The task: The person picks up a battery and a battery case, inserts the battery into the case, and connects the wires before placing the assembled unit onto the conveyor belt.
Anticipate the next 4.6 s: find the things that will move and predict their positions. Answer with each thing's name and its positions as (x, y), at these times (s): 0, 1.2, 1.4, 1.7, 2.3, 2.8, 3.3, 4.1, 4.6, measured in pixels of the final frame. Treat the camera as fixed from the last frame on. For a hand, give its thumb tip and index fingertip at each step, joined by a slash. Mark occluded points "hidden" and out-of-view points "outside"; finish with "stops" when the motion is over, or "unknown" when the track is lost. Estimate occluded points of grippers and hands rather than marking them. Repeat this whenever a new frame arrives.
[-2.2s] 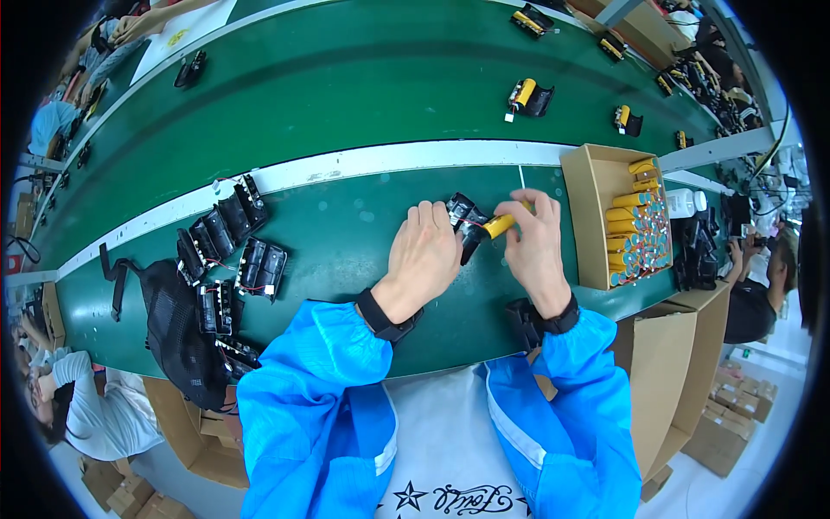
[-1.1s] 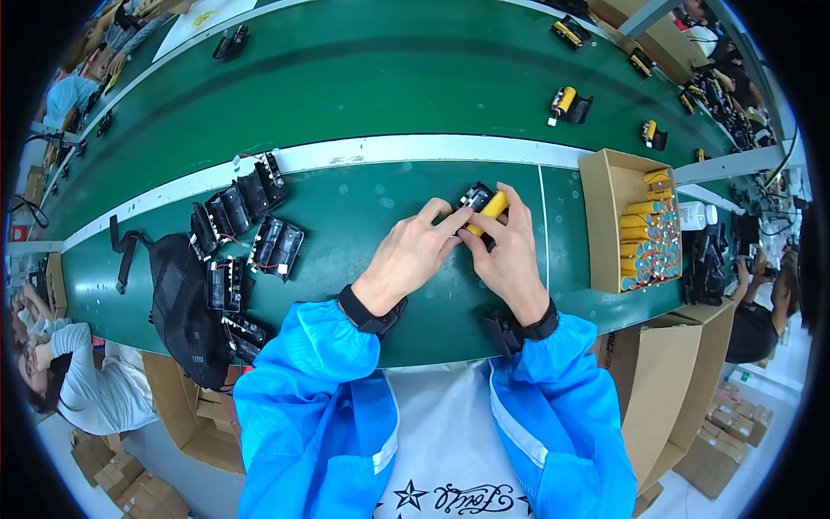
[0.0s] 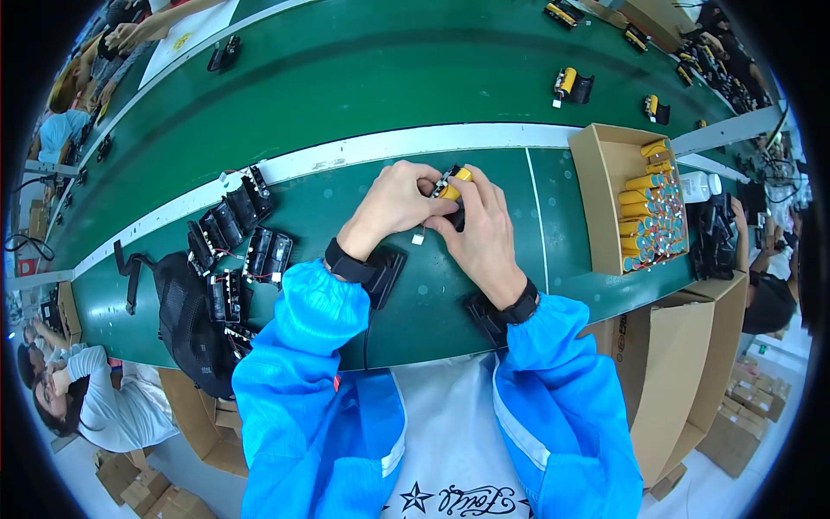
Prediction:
yellow cylindrical battery: (455, 187) (498, 189) (469, 143) (387, 89) (465, 72) stops
black plastic battery case: (450, 196) (506, 200) (477, 162) (401, 93) (476, 75) stops
yellow cylindrical battery: hidden hidden hidden hidden (611, 248) (529, 270) (502, 279) (494, 267) (490, 261)
black plastic battery case: (255, 192) (255, 192) (255, 192) (255, 192) (294, 162) (477, 206) (485, 210) (476, 202) (474, 198)
left hand: (449, 206)/(437, 188) (455, 208)/(438, 176) (457, 157)/(435, 149) (400, 103)/(389, 92) (282, 167)/(291, 142) (463, 214)/(456, 194) (484, 254)/(483, 247) (464, 219)/(459, 183) (462, 214)/(459, 194)
right hand: (437, 219)/(456, 175) (656, 206)/(666, 188) (650, 199)/(654, 197) (665, 185)/(662, 185) (655, 208)/(636, 192) (519, 234)/(504, 235) (489, 253)/(479, 250) (475, 205)/(476, 198) (475, 203)/(474, 202)

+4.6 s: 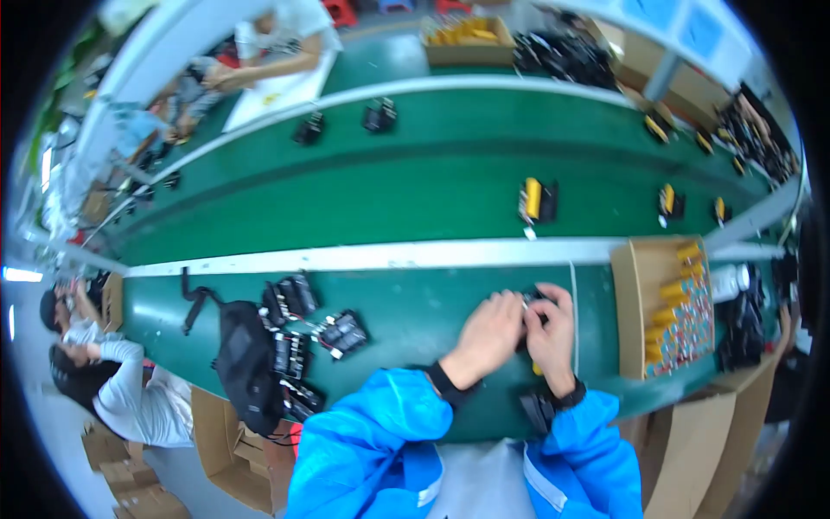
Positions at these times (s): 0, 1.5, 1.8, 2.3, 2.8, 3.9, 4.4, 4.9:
yellow cylindrical battery: (537, 365) (547, 313) (519, 313) (512, 315) (512, 303) (501, 297) (518, 291) (520, 294)
black plastic battery case: (529, 309) (523, 307) (516, 301) (509, 306) (504, 303) (497, 303) (521, 302) (531, 310)
left hand: (518, 322)/(518, 304) (523, 320)/(515, 293) (508, 316)/(501, 285) (499, 326)/(504, 308) (498, 322)/(502, 305) (500, 308)/(491, 289) (501, 307)/(494, 281) (502, 305)/(493, 279)
right hand: (530, 313)/(529, 312) (545, 320)/(552, 299) (515, 321)/(520, 302) (511, 317)/(525, 291) (506, 315)/(523, 288) (496, 320)/(518, 281) (513, 336)/(527, 301) (662, 294)/(671, 275)

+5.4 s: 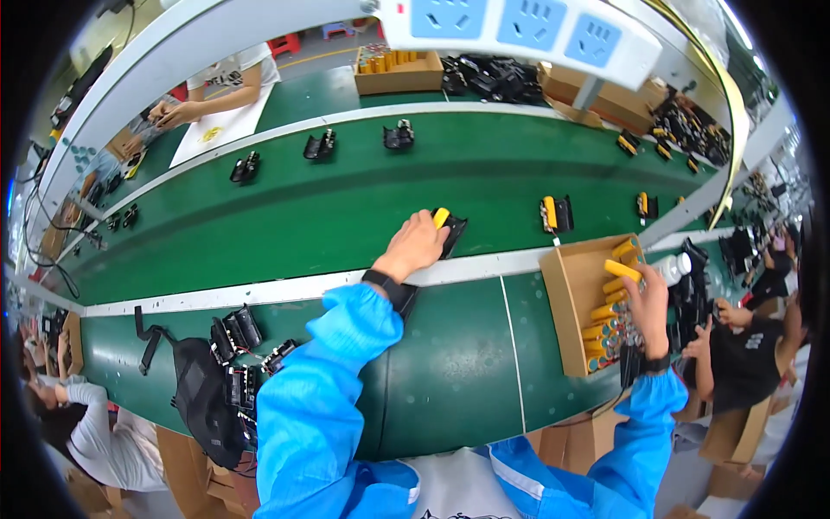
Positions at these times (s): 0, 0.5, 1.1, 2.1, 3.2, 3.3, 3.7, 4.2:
yellow cylindrical battery: (440, 219) (462, 219) stops
yellow cylindrical battery: (622, 271) (656, 387) (538, 375) (454, 391) (444, 360) stops
black plastic battery case: (398, 135) (417, 141) (402, 171) (421, 311) (424, 320) (421, 319) (427, 318) (428, 317)
left hand: (446, 230)/(425, 222) (403, 151)/(397, 147) (400, 200)/(400, 195) (441, 367)/(439, 358) (420, 323)/(412, 305) (419, 325)/(408, 302) (417, 330)/(409, 304) (423, 329)/(412, 314)
right hand: (628, 280)/(636, 268) (671, 401)/(665, 374) (552, 357)/(539, 339) (448, 372)/(440, 374) (452, 323)/(445, 328) (443, 323)/(437, 326) (424, 318)/(425, 312) (424, 316)/(425, 314)

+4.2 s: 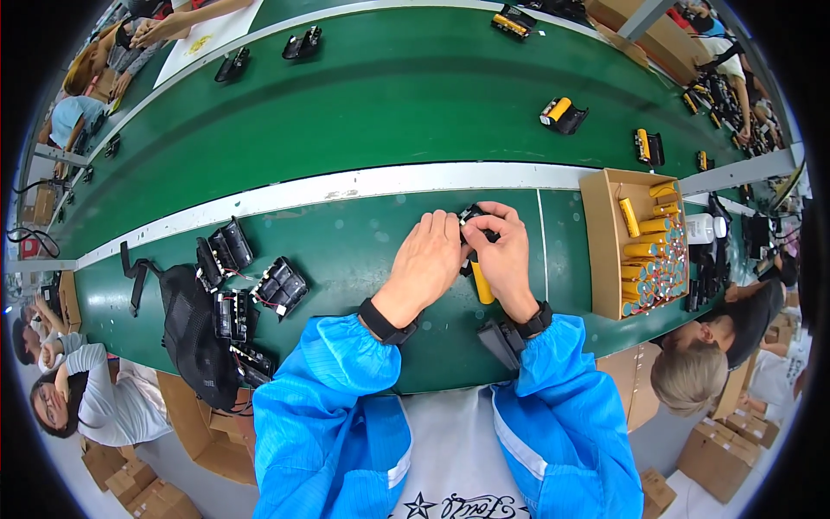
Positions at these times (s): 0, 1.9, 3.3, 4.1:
yellow cylindrical battery: (482, 282) (467, 232) (501, 223) (432, 89)
black plastic battery case: (472, 231) (461, 233) (498, 237) (482, 99)
yellow cylindrical battery: (629, 217) (629, 217) (629, 217) (604, 331)
black plastic battery case: (302, 44) (302, 44) (302, 44) (375, 30)
left hand: (465, 246)/(453, 226) (445, 265)/(452, 241) (466, 242)/(445, 221) (385, 42)/(377, 41)
right hand: (467, 229)/(467, 227) (462, 257)/(477, 223) (635, 214)/(637, 196) (602, 339)/(597, 316)

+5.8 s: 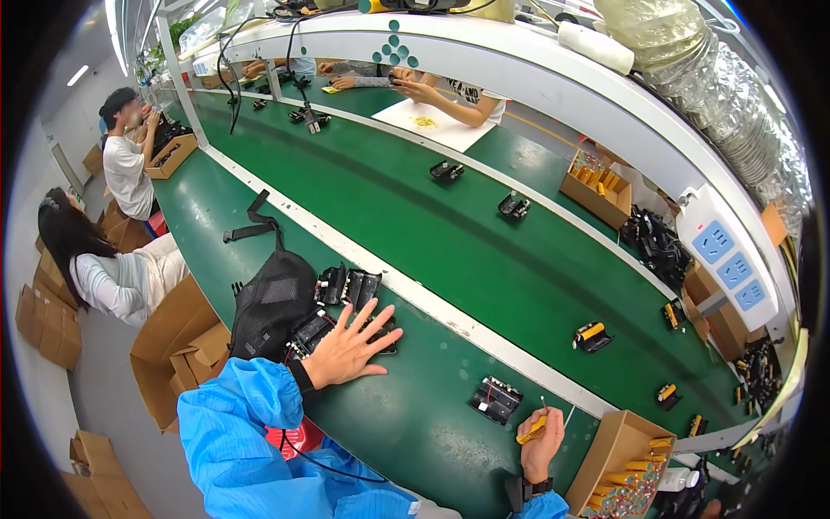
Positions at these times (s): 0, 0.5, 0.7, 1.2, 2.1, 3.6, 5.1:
yellow cylindrical battery: (532, 429) (533, 432) (509, 444) (504, 433) (494, 432) (483, 436) (509, 395)
black plastic battery case: (495, 400) (495, 400) (495, 400) (495, 400) (492, 398) (486, 379) (477, 376)
left hand: (387, 375)/(398, 330) (510, 413)/(524, 365) (513, 410)/(516, 397) (499, 411)/(510, 404) (476, 404)/(492, 371) (472, 392)/(488, 374) (485, 383)/(481, 360)
right hand: (553, 411)/(544, 413) (559, 410)/(550, 408) (521, 419)/(514, 416) (509, 414)/(504, 414) (507, 406)/(499, 408) (484, 382)/(480, 385) (490, 397)/(504, 389)

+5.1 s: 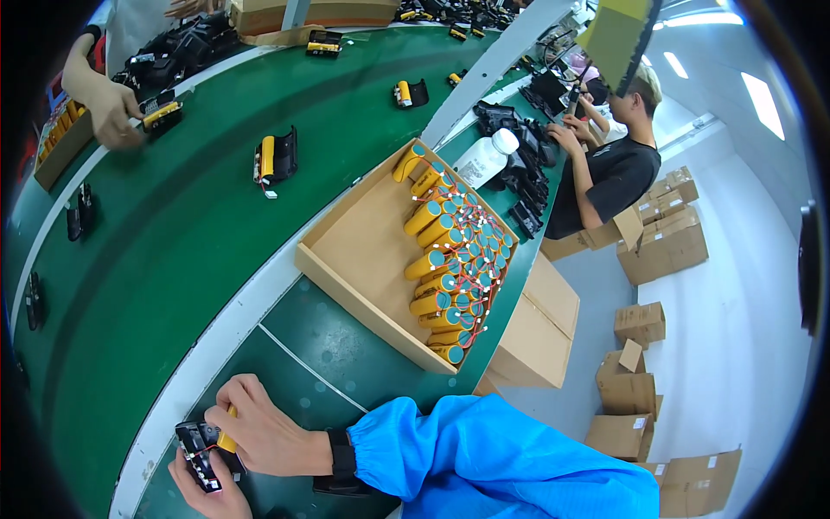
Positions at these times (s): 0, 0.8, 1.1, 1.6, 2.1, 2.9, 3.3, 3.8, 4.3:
yellow cylindrical battery: (228, 429) (225, 410) (240, 389) (234, 371) (223, 401) (209, 434) (204, 442) (205, 431) (206, 433)
black plastic battery case: (205, 453) (206, 436) (212, 429) (209, 400) (213, 398) (214, 438) stops
left hand: (212, 451)/(184, 442) (209, 439)/(184, 429) (221, 433)/(195, 427) (215, 410)/(184, 408) (222, 420)/(194, 409) (235, 459)/(180, 428) (230, 477)/(183, 428) (228, 447)/(199, 422) (215, 457)/(185, 408)
right hand: (234, 436)/(220, 425) (235, 419)/(218, 413) (250, 398)/(227, 392) (240, 393)/(224, 368) (231, 427)/(212, 402) (238, 459)/(194, 429) (235, 465)/(187, 421) (230, 466)/(188, 425) (236, 462)/(187, 409)

